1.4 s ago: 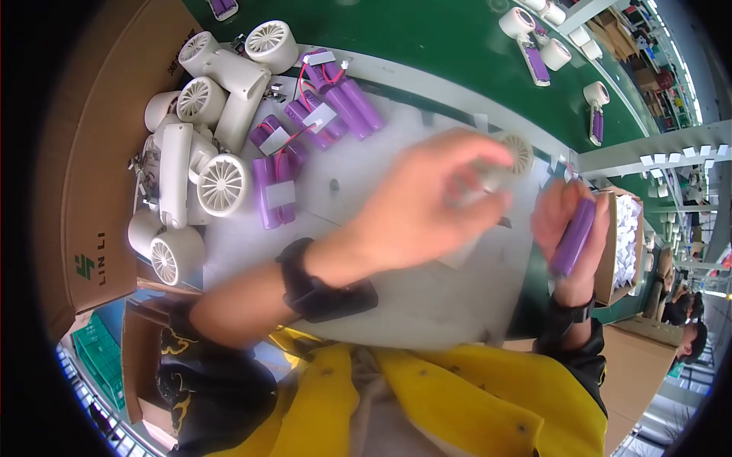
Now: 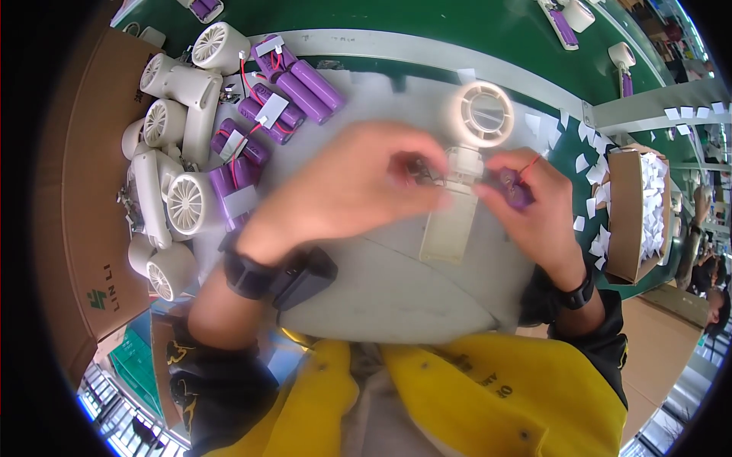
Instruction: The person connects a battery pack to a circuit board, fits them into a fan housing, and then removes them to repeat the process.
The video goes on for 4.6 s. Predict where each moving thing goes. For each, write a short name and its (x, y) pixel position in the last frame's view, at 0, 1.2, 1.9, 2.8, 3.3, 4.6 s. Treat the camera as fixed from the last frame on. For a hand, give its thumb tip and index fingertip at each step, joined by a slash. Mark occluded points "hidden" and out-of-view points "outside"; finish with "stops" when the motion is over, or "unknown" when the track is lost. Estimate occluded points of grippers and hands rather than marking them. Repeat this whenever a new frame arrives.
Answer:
purple battery pack: (514, 189) (498, 217) (496, 210) hidden hidden (484, 228)
small circuit board: (424, 171) (444, 183) (445, 185) (444, 179) (443, 175) (461, 173)
left hand: (421, 201)/(440, 169) (438, 211)/(459, 186) (431, 208)/(463, 192) (456, 208)/(453, 200) (433, 206)/(458, 169) (439, 189)/(486, 165)
right hand: (482, 189)/(493, 163) (457, 218)/(460, 195) (467, 221)/(466, 195) (457, 216)/(465, 200) (462, 213)/(463, 207) (469, 202)/(471, 185)

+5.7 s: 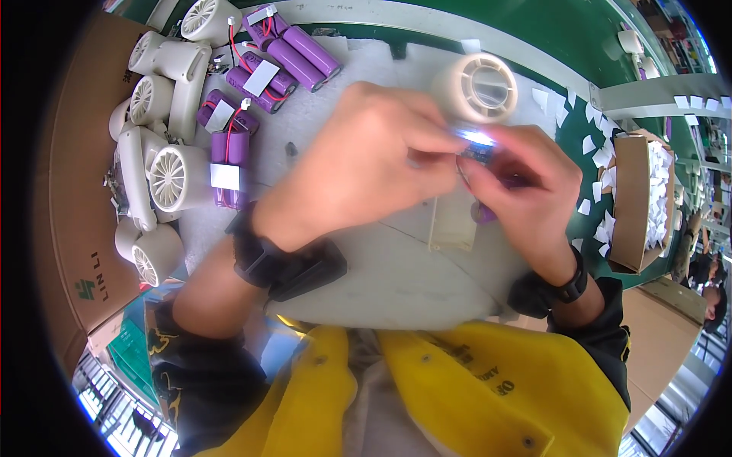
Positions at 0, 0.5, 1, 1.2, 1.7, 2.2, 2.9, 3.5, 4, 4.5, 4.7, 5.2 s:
white fan housing: (467, 154) (470, 150) (469, 153) (468, 151) (466, 150) (452, 130) (458, 129) stops
purple battery pack: (494, 203) (496, 211) (498, 211) (498, 210) (509, 200) (499, 168) (504, 167) (508, 166) (508, 169) (518, 208) (520, 213) (521, 213)
small circuit board: (476, 144) (469, 149) (467, 149) (468, 146) (477, 148) (449, 134) (454, 135) (456, 134) (456, 132) (457, 131) (458, 133) (459, 138)
left hand: (437, 157)/(464, 142) (439, 167)/(462, 136) (440, 161)/(467, 142) (439, 155)/(466, 142) (445, 154)/(473, 143) (419, 149)/(462, 128) (430, 151)/(467, 128) (431, 151)/(468, 131) (434, 151)/(468, 126) (432, 148)/(465, 123) (443, 154)/(471, 124) (446, 153)/(474, 126)
right hand: (463, 165)/(479, 129) (478, 167)/(483, 143) (480, 166)/(483, 144) (474, 161)/(481, 140) (483, 210)/(482, 140) (520, 191)/(522, 175) (524, 184)/(524, 171) (546, 167)/(547, 156) (492, 193)/(491, 144) (507, 202)/(503, 184) (521, 222)/(496, 169) (533, 276)/(499, 165)

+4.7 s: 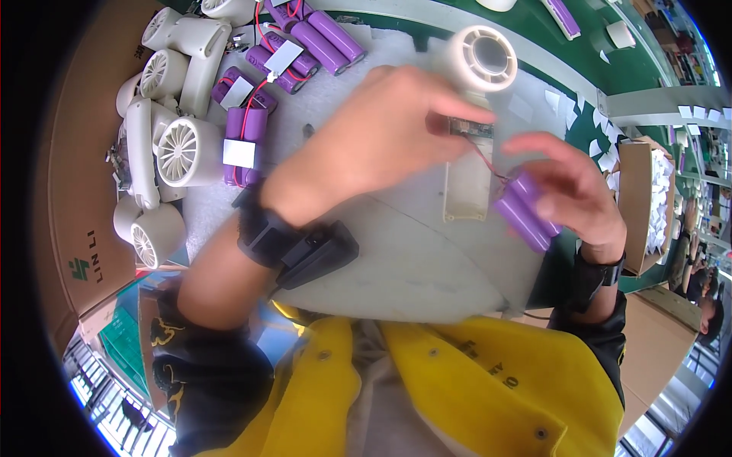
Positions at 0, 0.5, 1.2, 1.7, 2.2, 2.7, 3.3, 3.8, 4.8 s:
white fan housing: (474, 123) (473, 126) (471, 125) (473, 119) (470, 118) (479, 119) (457, 134) outside outside
purple battery pack: (527, 210) (529, 210) (470, 190) (471, 184) (472, 178) (469, 175) (459, 204) outside outside
small circuit board: (470, 128) (471, 133) hidden hidden hidden hidden (477, 142) hidden hidden
white fan housing: hidden (548, 17) (548, 17) (548, 17) (548, 17) (548, 17) (548, 17) (567, 19) (616, 154)
left hand: (455, 148)/(483, 120) (458, 147)/(487, 122) (451, 139)/(484, 119) (451, 137)/(484, 117) (453, 134)/(485, 117) (459, 172)/(479, 125) (470, 174)/(495, 132) (476, 124)/(487, 72) (476, 108)/(483, 74)
right hand: (530, 217)/(505, 166) (539, 272)/(510, 161) (477, 229)/(478, 158) (479, 226)/(491, 189) (479, 215)/(503, 189) (466, 213)/(480, 143) (472, 230)/(482, 158) (545, 23)/outside (563, 46)/(569, 23)

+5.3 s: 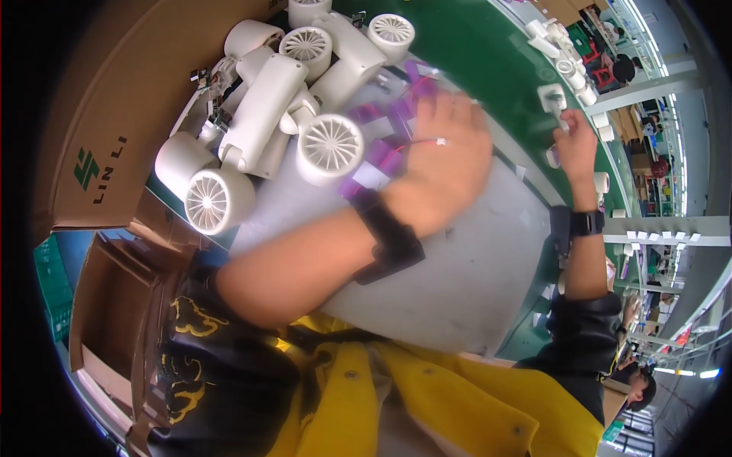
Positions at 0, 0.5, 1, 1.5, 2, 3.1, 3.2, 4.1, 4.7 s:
white fan housing: (555, 109) (521, 210) (493, 234) (498, 229) stops
purple battery pack: (422, 83) (481, 152) (549, 261) (530, 247) (515, 265) (542, 249) (539, 249) (529, 256) (529, 267)
small circuit board: hidden hidden hidden hidden (477, 236) (480, 216) (481, 213) (487, 217) (491, 219)
left hand: (473, 149)/(469, 105) (527, 158)/(563, 114) (547, 252)/(583, 245) (473, 247)/(488, 222) (464, 242)/(489, 229) (470, 233)/(492, 224) (472, 234)/(491, 223) (481, 235)/(488, 229) (477, 235)/(500, 218)
right hand: (552, 131)/(559, 124) (482, 282)/(485, 278) (487, 257)/(517, 232) (493, 238)/(512, 233) (481, 249)/(501, 245) (514, 249)/(521, 239) (512, 247)/(516, 237) (491, 244)/(499, 238) (496, 250)/(500, 241)

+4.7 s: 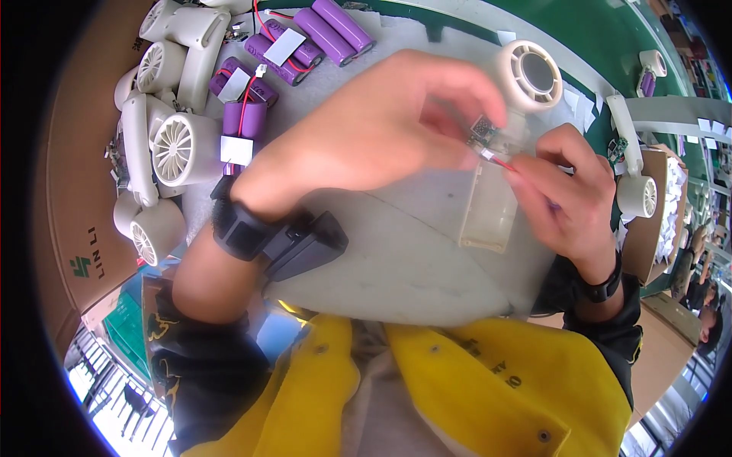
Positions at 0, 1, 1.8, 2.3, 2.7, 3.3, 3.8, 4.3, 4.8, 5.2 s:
white fan housing: (507, 146) (504, 146) (509, 146) (510, 143) (513, 143) (513, 144) (511, 142) (480, 118) (472, 116) (473, 117)
purple battery pack: (554, 206) (546, 201) (556, 179) (556, 168) (563, 168) (567, 173) (557, 170) (537, 181) (522, 164) (520, 165)
small circuit board: (483, 134) (490, 129) (516, 138) (518, 129) (518, 138) (514, 140) (510, 151) (488, 124) (470, 115) (469, 115)
left hand: (467, 163)/(499, 128) (471, 160)/(504, 124) (470, 144)/(502, 119) (478, 139)/(503, 122) (479, 152)/(507, 123) (482, 151)/(518, 126) (480, 134)/(518, 128) (455, 117)/(491, 109) (435, 126)/(484, 113) (434, 127)/(482, 113)
right hand: (514, 175)/(513, 162) (506, 175)/(509, 168) (509, 152)/(526, 119) (511, 144)/(523, 113) (519, 159)/(527, 139) (524, 157)/(529, 137) (516, 156)/(536, 144) (518, 192)/(524, 143) (541, 186)/(546, 170) (540, 187)/(546, 177)

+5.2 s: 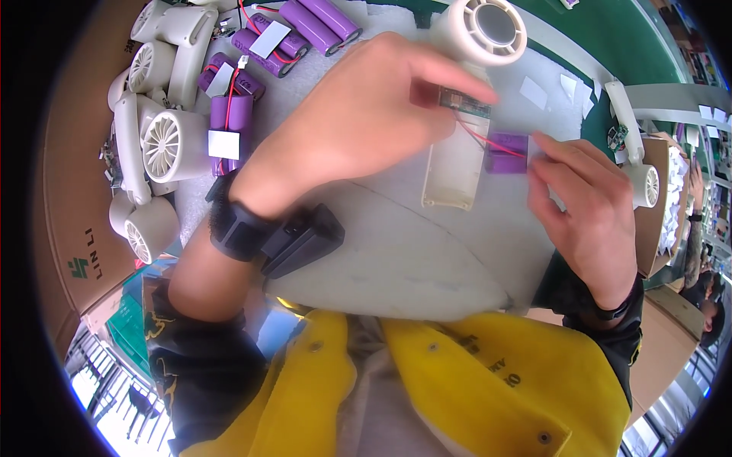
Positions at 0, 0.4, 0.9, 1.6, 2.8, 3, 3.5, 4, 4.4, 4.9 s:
purple battery pack: (517, 154) (517, 153) (515, 152) (520, 152) (542, 189) (522, 194) (473, 178) (469, 174) (467, 169) (473, 166)
left hand: (427, 116)/(476, 101) (427, 114)/(475, 101) (422, 113)/(473, 100) (430, 118)/(477, 103) (448, 118)/(485, 94) (453, 116)/(488, 94) (452, 119)/(488, 99) (446, 120)/(489, 102) (445, 117)/(484, 103) (453, 121)/(487, 103)
right hand: (538, 176)/(544, 166) (548, 170)/(549, 160) (540, 174)/(544, 165) (532, 165)/(534, 115) (542, 263)/(523, 113) (526, 267)/(509, 136) (470, 219)/(482, 145) (479, 217)/(480, 157) (472, 204)/(488, 180) (475, 201)/(509, 168)

